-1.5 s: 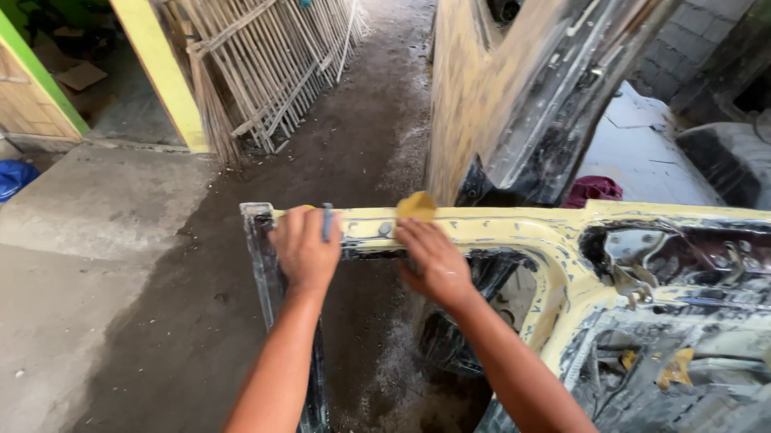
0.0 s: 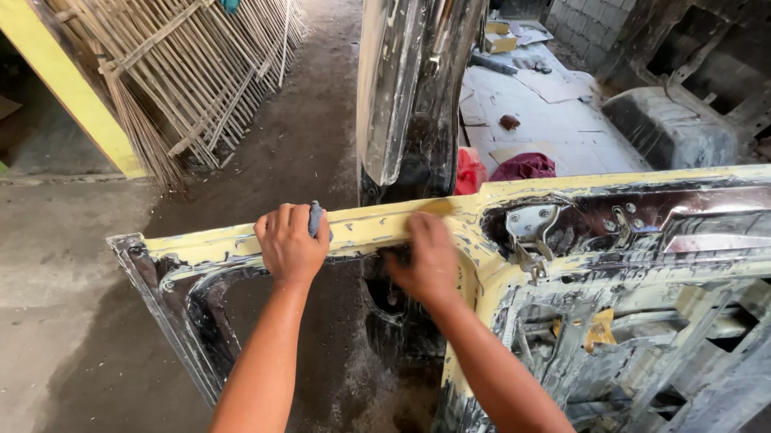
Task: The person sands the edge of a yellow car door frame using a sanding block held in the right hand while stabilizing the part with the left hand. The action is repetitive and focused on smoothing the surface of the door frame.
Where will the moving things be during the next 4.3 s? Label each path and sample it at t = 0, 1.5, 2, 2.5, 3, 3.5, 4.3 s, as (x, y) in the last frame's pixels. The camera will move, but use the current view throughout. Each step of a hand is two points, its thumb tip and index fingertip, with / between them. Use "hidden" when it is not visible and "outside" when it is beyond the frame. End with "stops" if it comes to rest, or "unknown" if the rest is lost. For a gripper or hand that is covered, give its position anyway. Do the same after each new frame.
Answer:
yellow sandpaper piece: (434, 212) (493, 238) (479, 221) (467, 216) (472, 218) (495, 221) (433, 209)
small blue-gray rag: (314, 219) (401, 215) stops
left hand: (322, 212)/(310, 213) (409, 210)/(396, 208) stops
right hand: (391, 254)/(410, 218) (475, 289)/(494, 260) (452, 276)/(469, 239) (435, 273)/(447, 232) (442, 277)/(458, 235) (457, 269)/(477, 230) (420, 262)/(417, 222)

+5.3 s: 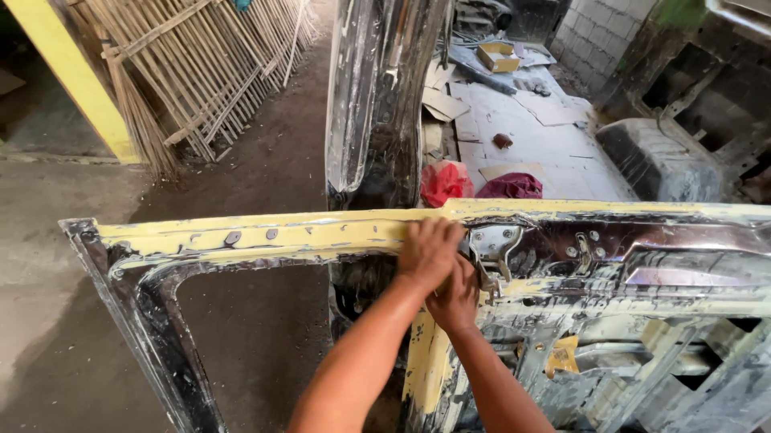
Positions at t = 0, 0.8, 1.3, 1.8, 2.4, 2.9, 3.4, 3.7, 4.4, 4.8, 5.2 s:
yellow sandpaper piece: hidden (330, 220) (313, 218) (387, 216) (413, 204) (377, 206) (342, 218) (340, 222) (284, 226) (337, 223) (332, 222)
small blue-gray rag: (464, 244) (261, 223) stops
left hand: (449, 247)/(455, 230) (269, 214)/(253, 220) (264, 215)/(248, 219) stops
right hand: (424, 279)/(445, 250) (319, 270)/(315, 233) (303, 273)/(302, 231) (351, 269)/(363, 226) (363, 261)/(400, 212) (381, 257)/(392, 219) (344, 226)/(352, 223) (342, 222)/(340, 216) (293, 224)/(290, 218) (347, 223)/(344, 216) (342, 224)/(338, 215)

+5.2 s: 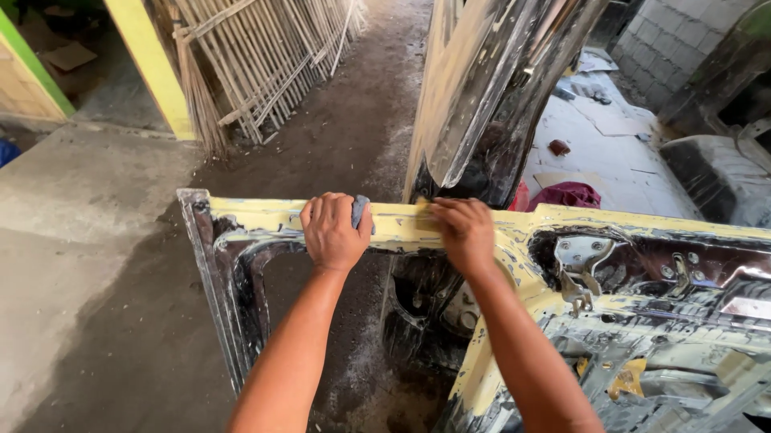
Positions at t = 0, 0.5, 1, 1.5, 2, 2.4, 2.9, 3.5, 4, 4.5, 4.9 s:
yellow sandpaper piece: (426, 214) (401, 210) (343, 214) (388, 213) (348, 214) (320, 214) (405, 218) (382, 217) (433, 207) (320, 208) (442, 215)
small blue-gray rag: (359, 210) (358, 208) (258, 209) (254, 208) (251, 210) (251, 210) (253, 209) (259, 210) (387, 217) (261, 208) (263, 205)
left hand: (366, 205)/(351, 203) (365, 205)/(350, 201) (267, 202)/(248, 197) (264, 203)/(245, 199) (262, 204)/(243, 198) (259, 204)/(240, 198) (263, 205)/(243, 198) (266, 202)/(249, 200) (391, 216)/(380, 207) (271, 202)/(255, 203) (272, 200)/(255, 198)
right hand: (436, 217)/(434, 208) (410, 213)/(407, 203) (351, 212)/(346, 205) (396, 211)/(397, 201) (354, 211)/(352, 202) (321, 211)/(318, 202) (413, 216)/(412, 207) (390, 215)/(386, 206) (431, 237)/(426, 215) (319, 253)/(315, 223) (413, 249)/(430, 218)

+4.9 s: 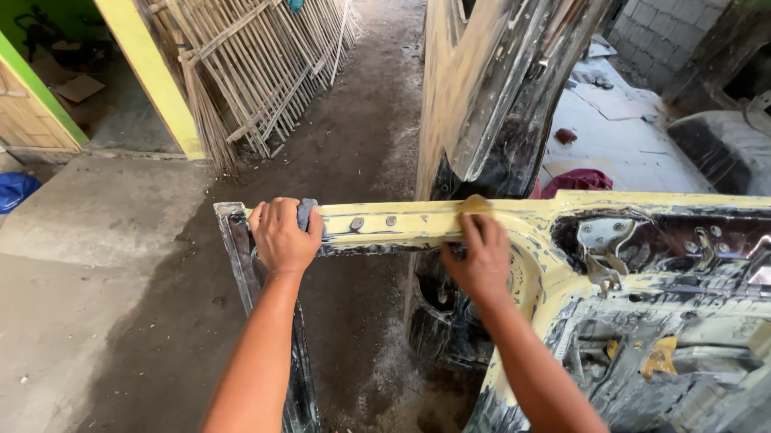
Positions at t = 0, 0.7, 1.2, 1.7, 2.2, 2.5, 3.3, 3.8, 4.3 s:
yellow sandpaper piece: (475, 210) (484, 221) (480, 219) (368, 206) (456, 219) (361, 215) (377, 215) (461, 220) (478, 219)
right hand: (448, 246)/(464, 215) (453, 248)/(474, 218) (456, 250)/(473, 217) (339, 264)/(359, 211) (420, 251)/(448, 218) (348, 266)/(361, 220) (363, 257)/(373, 220) (432, 246)/(453, 221) (452, 250)/(472, 220)

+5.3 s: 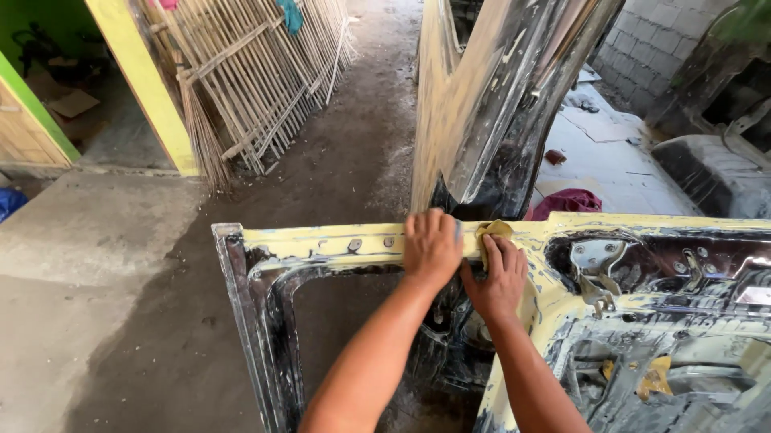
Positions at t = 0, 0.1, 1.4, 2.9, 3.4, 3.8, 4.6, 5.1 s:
yellow sandpaper piece: (494, 236) (495, 237) (354, 230) (499, 238) (501, 234) (496, 237) (402, 226) (377, 224)
small blue-gray rag: (458, 230) (462, 232) (279, 232) (458, 231) (449, 224) (359, 223) (271, 237) (315, 226)
left hand: (456, 230)/(444, 217) (458, 233)/(446, 223) (287, 226)/(271, 224) (456, 234)/(448, 223) (442, 231)/(444, 223) (362, 231)/(357, 219) (279, 233)/(262, 228) (320, 224)/(307, 217)
right hand: (465, 264)/(487, 236) (465, 264)/(486, 234) (328, 288)/(344, 239) (466, 265)/(489, 235) (463, 260)/(492, 232) (462, 264)/(487, 231) (381, 280)/(390, 234) (363, 274)/(364, 232)

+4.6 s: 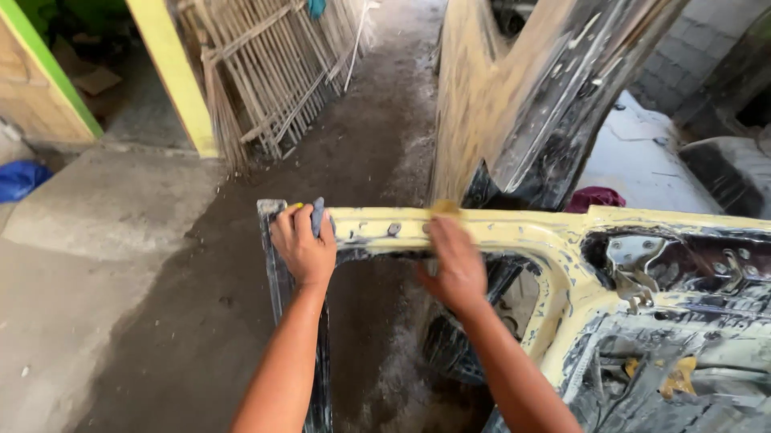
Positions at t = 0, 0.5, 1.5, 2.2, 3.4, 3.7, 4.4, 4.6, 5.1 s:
yellow sandpaper piece: (445, 213) (420, 209) (571, 243) (570, 229) (466, 201) (556, 216) (562, 231) (454, 212) (563, 229)
small blue-gray rag: (318, 216) (360, 208) (434, 217) (498, 218) (395, 208) stops
left hand: (325, 214)/(310, 207) (365, 206)/(354, 199) (439, 218)/(431, 209) (497, 221)/(494, 213) (400, 206)/(389, 204) stops
right hand: (420, 264)/(433, 219) (403, 258)/(408, 216) (514, 264)/(559, 237) (520, 258)/(567, 229) (431, 261)/(460, 212) (513, 256)/(540, 223) (506, 258)/(541, 226) (411, 271)/(440, 222) (508, 260)/(547, 231)

